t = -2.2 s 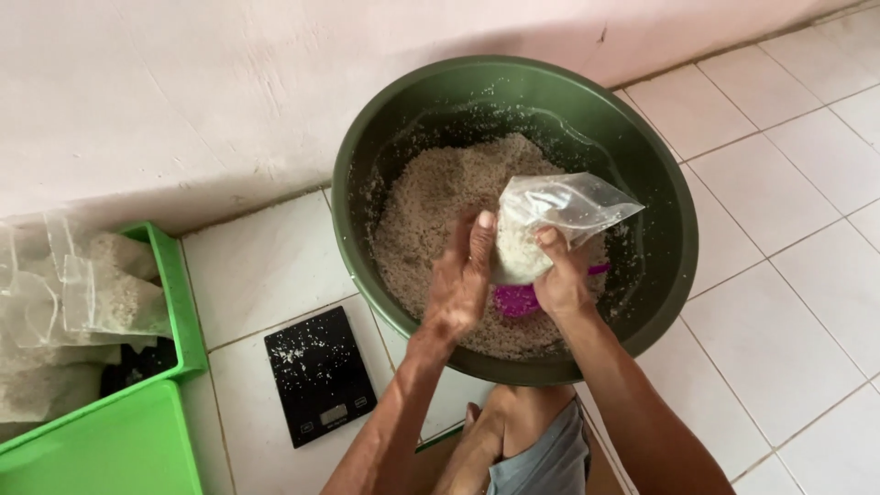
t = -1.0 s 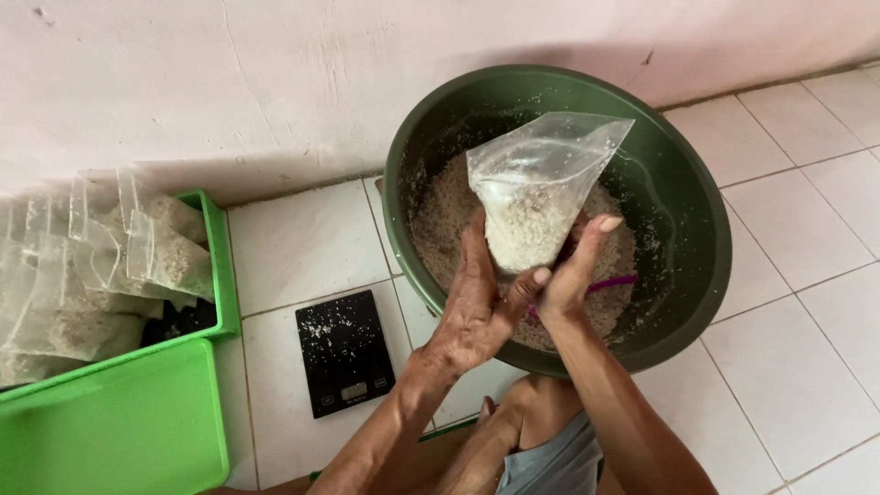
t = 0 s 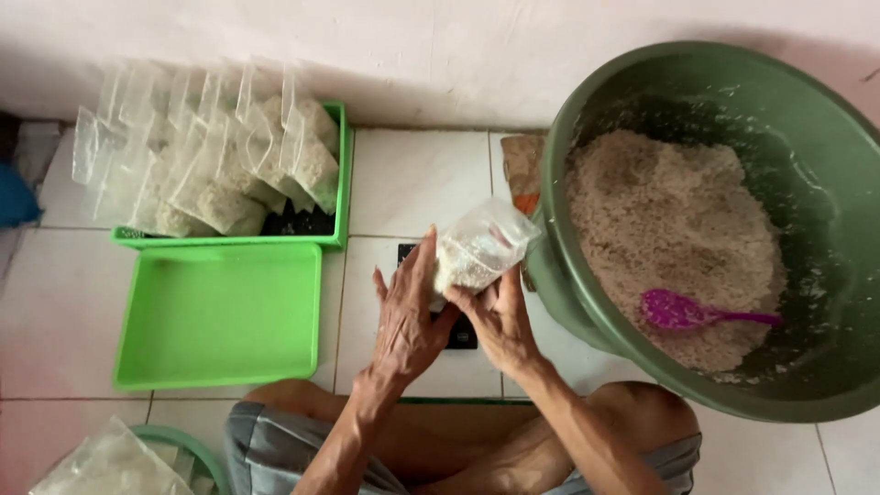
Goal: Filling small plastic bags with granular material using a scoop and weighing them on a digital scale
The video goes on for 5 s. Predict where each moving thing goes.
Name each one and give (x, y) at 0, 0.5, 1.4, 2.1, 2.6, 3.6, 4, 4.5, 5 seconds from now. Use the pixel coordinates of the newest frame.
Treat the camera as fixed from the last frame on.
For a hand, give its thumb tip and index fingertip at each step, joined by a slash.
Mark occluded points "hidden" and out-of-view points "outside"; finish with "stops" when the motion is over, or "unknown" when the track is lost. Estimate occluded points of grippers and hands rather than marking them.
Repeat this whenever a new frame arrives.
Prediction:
clear zip bag of white granules: (476, 253) (440, 264) (439, 277) stops
left hand: (461, 300)/(430, 229) (450, 295)/(437, 270) (422, 309)/(399, 254) (276, 316)/(263, 313) (281, 310)/(271, 306) (294, 309)/(287, 305) (292, 310)/(285, 306) (292, 312)/(287, 308) (422, 363)/(421, 358)
right hand: (438, 292)/(489, 228) (439, 289)/(456, 242) (450, 316)/(472, 257) (521, 311)/(525, 295) (521, 308)/(523, 295) (515, 308)/(516, 300) (514, 309)/(514, 301) (513, 310)/(513, 302) (511, 316)/(506, 304)

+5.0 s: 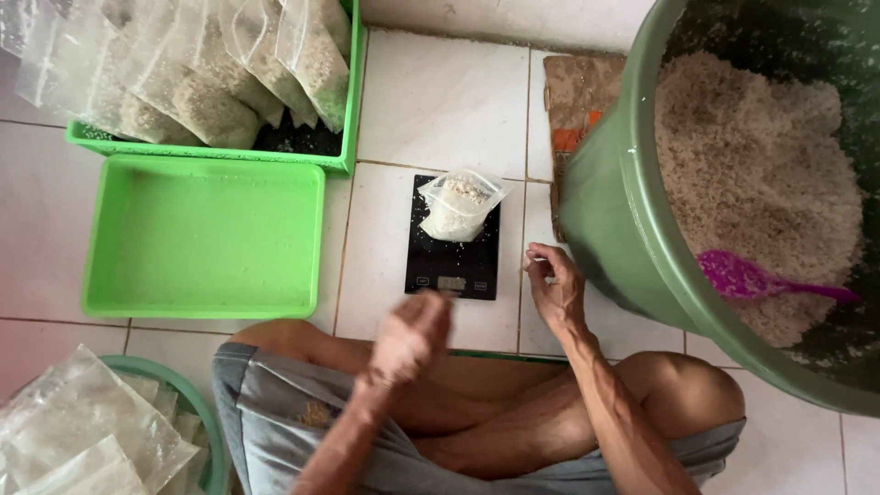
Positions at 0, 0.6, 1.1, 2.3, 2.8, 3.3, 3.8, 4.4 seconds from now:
clear zip bag of white granules: (458, 206) (458, 206) (462, 203) (609, 229) (676, 223) (659, 203) (664, 196) (637, 198)
left hand: (432, 304)/(431, 298) (451, 308)/(452, 306) (435, 291)/(436, 287) (672, 325)/(607, 187) (739, 299)/(699, 204) (728, 262)/(655, 182) (720, 249)/(668, 177) (675, 251)/(618, 180)
right hand: (531, 260)/(528, 247) (478, 221)/(492, 176) (492, 195)/(491, 197) (739, 190)/(731, 189) (865, 207)/(835, 203) (793, 247)/(792, 236) (836, 240)/(819, 234) (826, 238)/(813, 236)

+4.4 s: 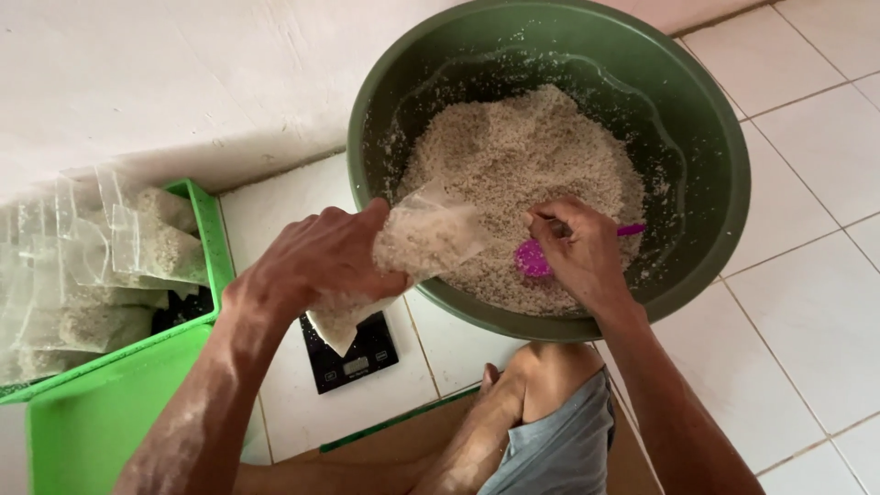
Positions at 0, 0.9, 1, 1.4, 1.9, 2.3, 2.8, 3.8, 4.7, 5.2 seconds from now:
clear zip bag of white granules: (410, 247) (407, 246) (404, 246) (411, 232) (388, 228) (364, 236) (306, 284) (325, 302) (339, 302) (354, 295)
left hand: (411, 285)/(367, 250) (420, 289)/(378, 246) (408, 286)/(377, 243) (416, 262)/(419, 261) (403, 264)/(320, 241) (392, 269)/(309, 249) (341, 300)/(252, 289) (264, 308)/(270, 310) (281, 322)/(268, 299) (151, 427)/(142, 427)
right hand: (534, 215)/(530, 215) (526, 226)/(524, 224) (518, 233)/(514, 229) (437, 259)/(449, 199) (351, 301)/(407, 184) (295, 289)/(334, 176) (286, 260)/(267, 241) (333, 278)/(313, 275) (340, 298)/(336, 269) (422, 300)/(421, 294)

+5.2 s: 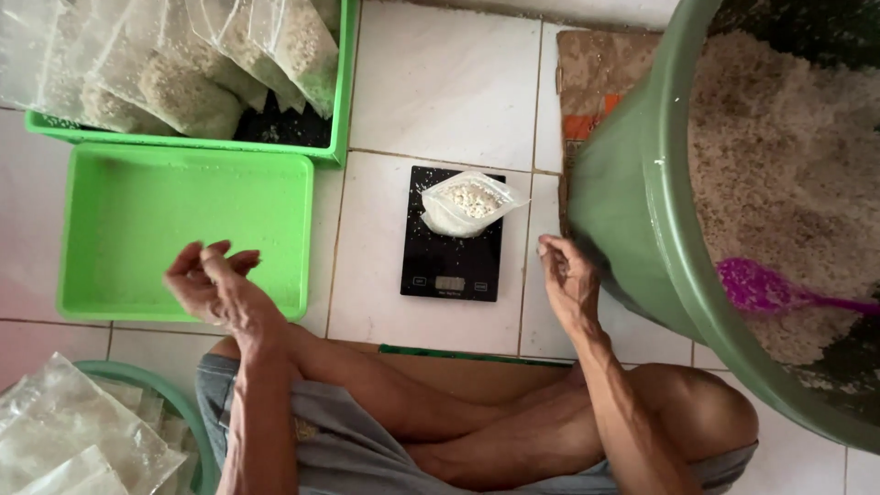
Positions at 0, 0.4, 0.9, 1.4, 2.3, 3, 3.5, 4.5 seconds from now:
clear zip bag of white granules: (465, 205) (465, 205) (465, 205) (465, 205) (451, 199) (450, 211) (550, 195) (562, 203)
left hand: (212, 249)/(201, 244) (320, 241)/(305, 227) (284, 232)/(271, 223) (293, 233)/(285, 225) (367, 248)/(363, 233) (479, 288)/(390, 206) (574, 271)/(516, 173) (624, 284)/(538, 215)
right hand: (542, 249)/(541, 241) (555, 241)/(554, 232) (551, 241)/(548, 232) (537, 221)/(536, 201) (474, 195)/(471, 195) (473, 201)/(479, 204) (677, 232)/(678, 229) (699, 265)/(684, 277)

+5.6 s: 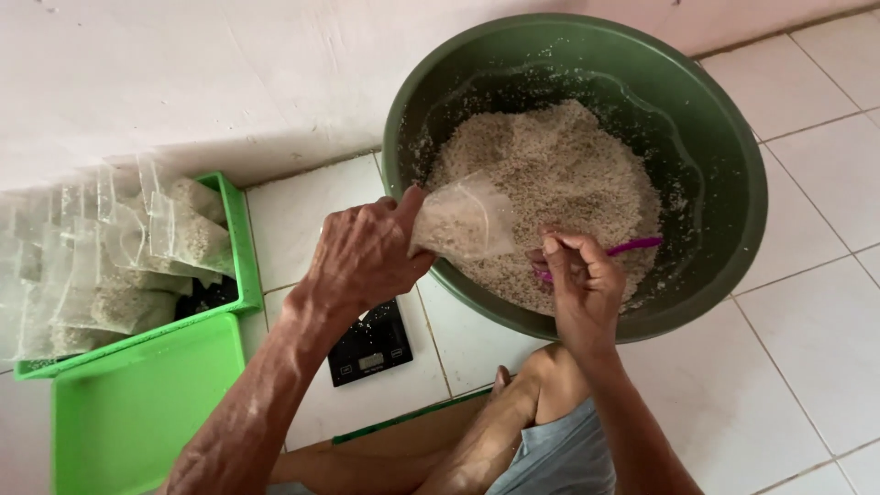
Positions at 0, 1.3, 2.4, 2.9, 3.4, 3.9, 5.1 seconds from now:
clear zip bag of white granules: (447, 227) (441, 224) (334, 318) (345, 315) (343, 304) (344, 303) (366, 309)
left hand: (422, 251)/(410, 214) (419, 258)/(396, 219) (280, 332)/(275, 302) (285, 314)/(305, 310) (286, 304)/(301, 297) (309, 313)/(280, 285) (210, 384)/(209, 382)
right hand: (551, 241)/(551, 239) (528, 244)/(533, 227) (328, 306)/(317, 304) (363, 290)/(353, 293) (369, 283)/(353, 284) (346, 301)/(345, 275) (435, 311)/(434, 310)

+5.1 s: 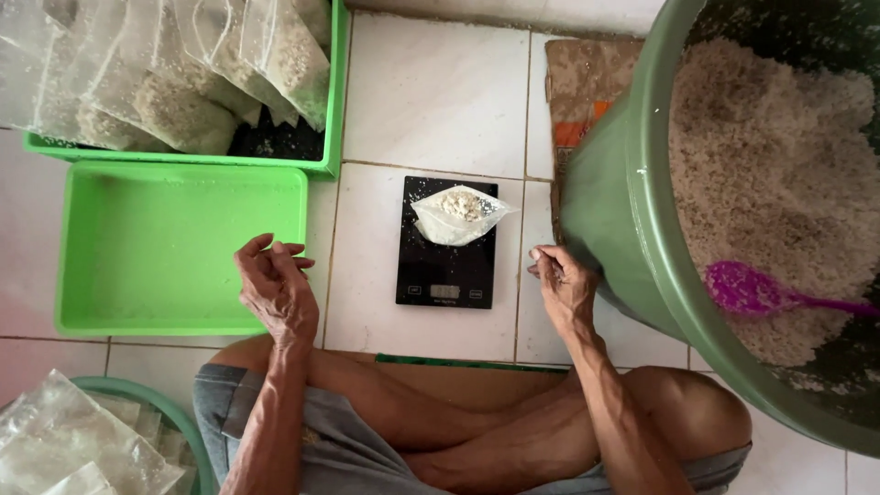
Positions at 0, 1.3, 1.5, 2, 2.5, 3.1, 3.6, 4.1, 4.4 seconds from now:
clear zip bag of white granules: (457, 216) (460, 214) (458, 205) (448, 219) (522, 311) (544, 345) (504, 330) (505, 344) (494, 337)
left hand: (275, 243)/(271, 239) (283, 241)/(283, 237) (287, 242)/(286, 236) (414, 249)/(364, 187) (527, 333)/(539, 303) (575, 384)/(561, 391) (539, 365)/(516, 369) (516, 374)/(496, 379) (500, 356)/(501, 375)
right hand: (538, 254)/(535, 250) (500, 217)/(503, 190) (499, 209)/(497, 190) (482, 210)/(473, 202) (570, 305)/(561, 306) (577, 356)/(585, 344) (534, 348)/(533, 334) (532, 354)/(539, 347) (517, 350)/(514, 341)

